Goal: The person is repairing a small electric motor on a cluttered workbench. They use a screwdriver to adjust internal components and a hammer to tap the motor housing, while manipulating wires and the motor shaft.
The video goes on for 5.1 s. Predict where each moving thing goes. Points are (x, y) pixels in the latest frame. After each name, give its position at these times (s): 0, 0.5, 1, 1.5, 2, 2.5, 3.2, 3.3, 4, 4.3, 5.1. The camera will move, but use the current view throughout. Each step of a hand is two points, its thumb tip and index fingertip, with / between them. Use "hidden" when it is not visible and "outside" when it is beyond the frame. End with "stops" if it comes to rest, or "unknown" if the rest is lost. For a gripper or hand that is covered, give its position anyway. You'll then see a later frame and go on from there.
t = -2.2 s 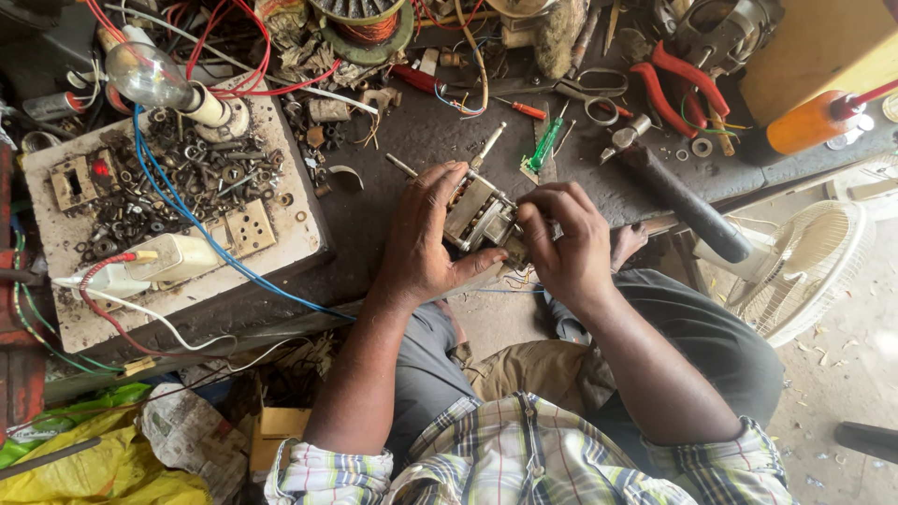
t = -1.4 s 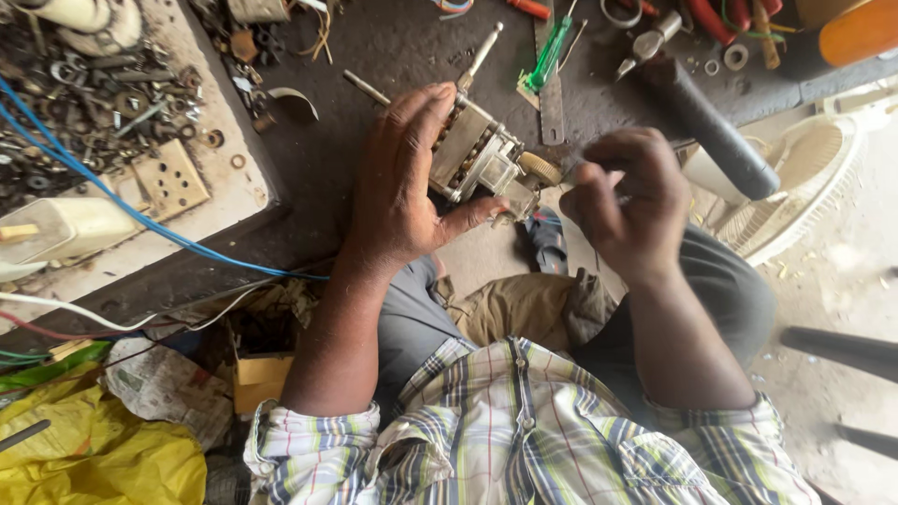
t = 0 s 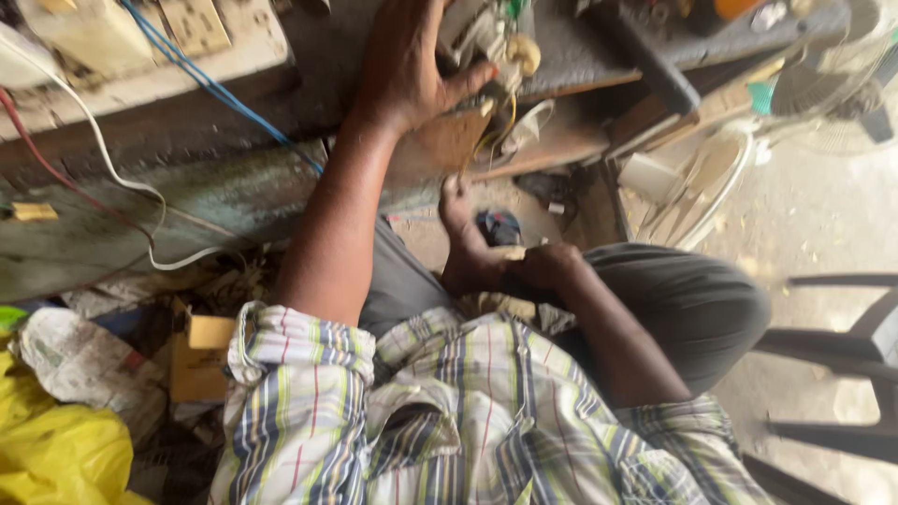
small metal electric motor: (492, 46) (491, 39) (487, 38) (492, 13) (496, 7) (535, 31) (520, 40) (520, 38) (515, 42) (514, 45) (520, 30)
long red-handled screwdriver: outside outside outside outside outside (604, 154) (581, 110) (580, 110) (575, 111) (577, 110) (590, 103)
right hand: (504, 272)/(525, 271) (487, 267)/(511, 263) (590, 36)/(596, 20) outside outside (645, 199)/(667, 181) (619, 168)/(641, 138) (617, 168)/(640, 138) (613, 170)/(634, 138) (616, 168)/(635, 137) (626, 142)/(649, 124)

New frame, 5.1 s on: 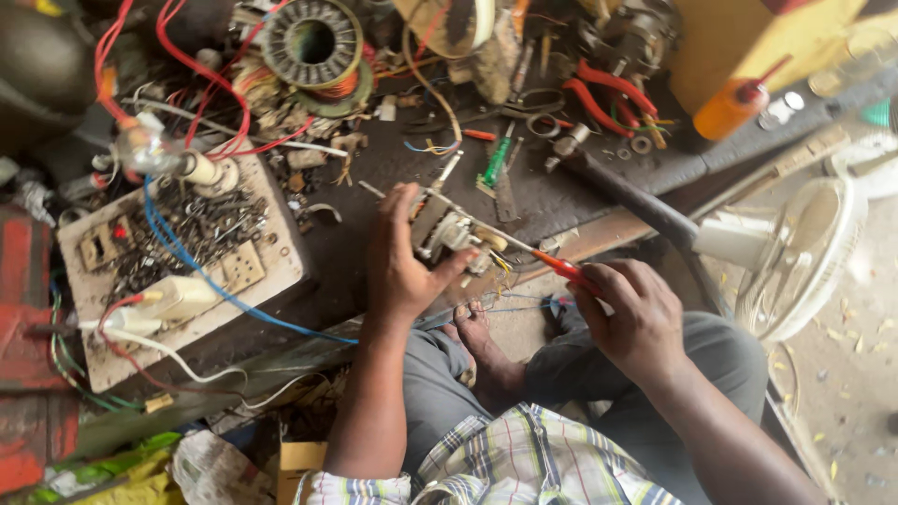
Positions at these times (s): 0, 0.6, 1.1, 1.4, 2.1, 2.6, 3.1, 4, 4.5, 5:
left hand: (475, 250)/(407, 187) (474, 259)/(410, 193) (471, 259)/(412, 195) (472, 260)/(414, 196) (470, 260)/(417, 197) (469, 259)/(416, 197) stops
right hand: (573, 288)/(587, 271) (572, 289)/(580, 272) (579, 293)/(582, 271) (579, 291)/(581, 267) (570, 283)/(575, 259) (570, 278)/(575, 257) (566, 284)/(573, 260) stops

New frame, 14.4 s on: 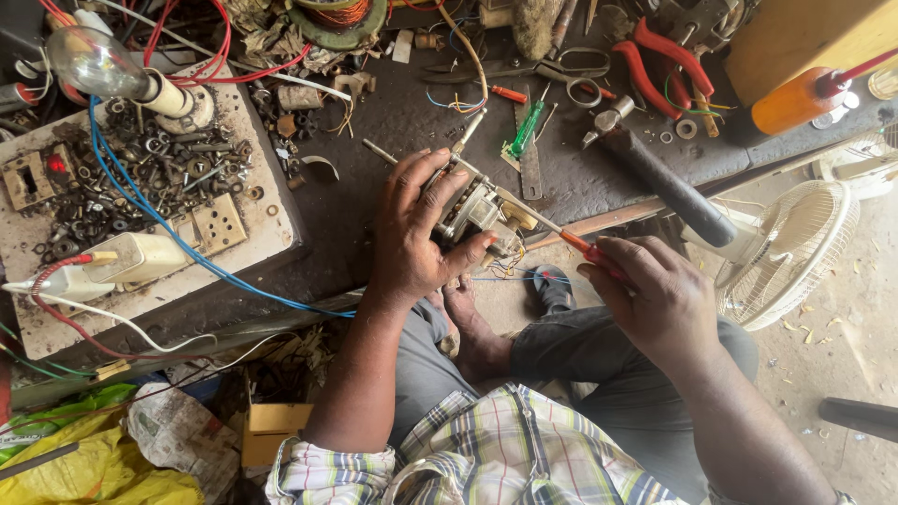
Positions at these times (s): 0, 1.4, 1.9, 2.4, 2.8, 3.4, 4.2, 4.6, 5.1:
long red-handled screwdriver: (563, 233) (550, 253) (587, 300) (574, 316) (591, 339) (579, 274) (562, 265) stops
right hand: (587, 273)/(600, 244) (561, 284)/(578, 260) (597, 305)/(616, 292) (577, 328)/(593, 313) (606, 370)/(607, 346) (617, 315)/(626, 296) (603, 307)/(602, 291) (602, 308)/(601, 293) (606, 303)/(606, 277)

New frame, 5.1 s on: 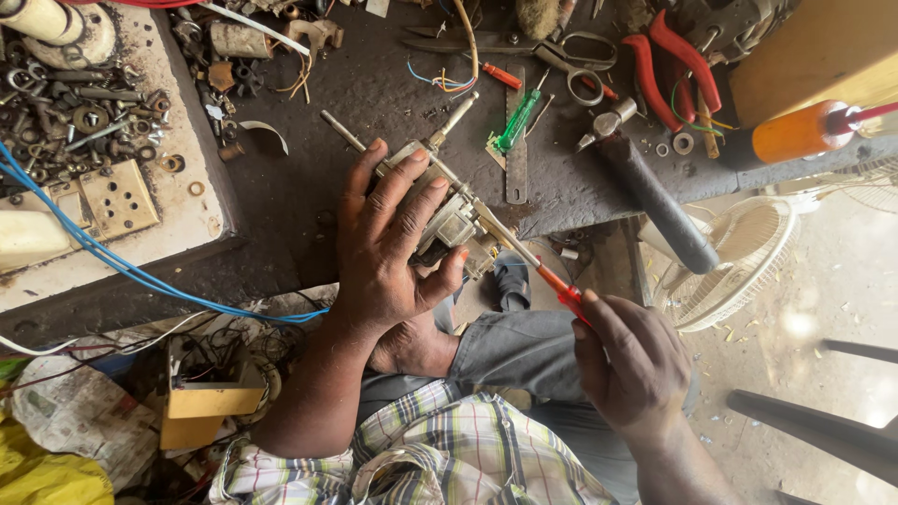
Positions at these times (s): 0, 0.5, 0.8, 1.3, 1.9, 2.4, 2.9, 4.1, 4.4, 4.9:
right hand: (579, 317)/(586, 293) (577, 308)/(593, 284) (573, 309)/(595, 282) (576, 307)/(599, 279) (572, 303)/(596, 275) (577, 303)/(589, 286) (569, 303)/(594, 284) (583, 295)/(594, 269) (572, 303)/(598, 278) (574, 299)/(592, 284)

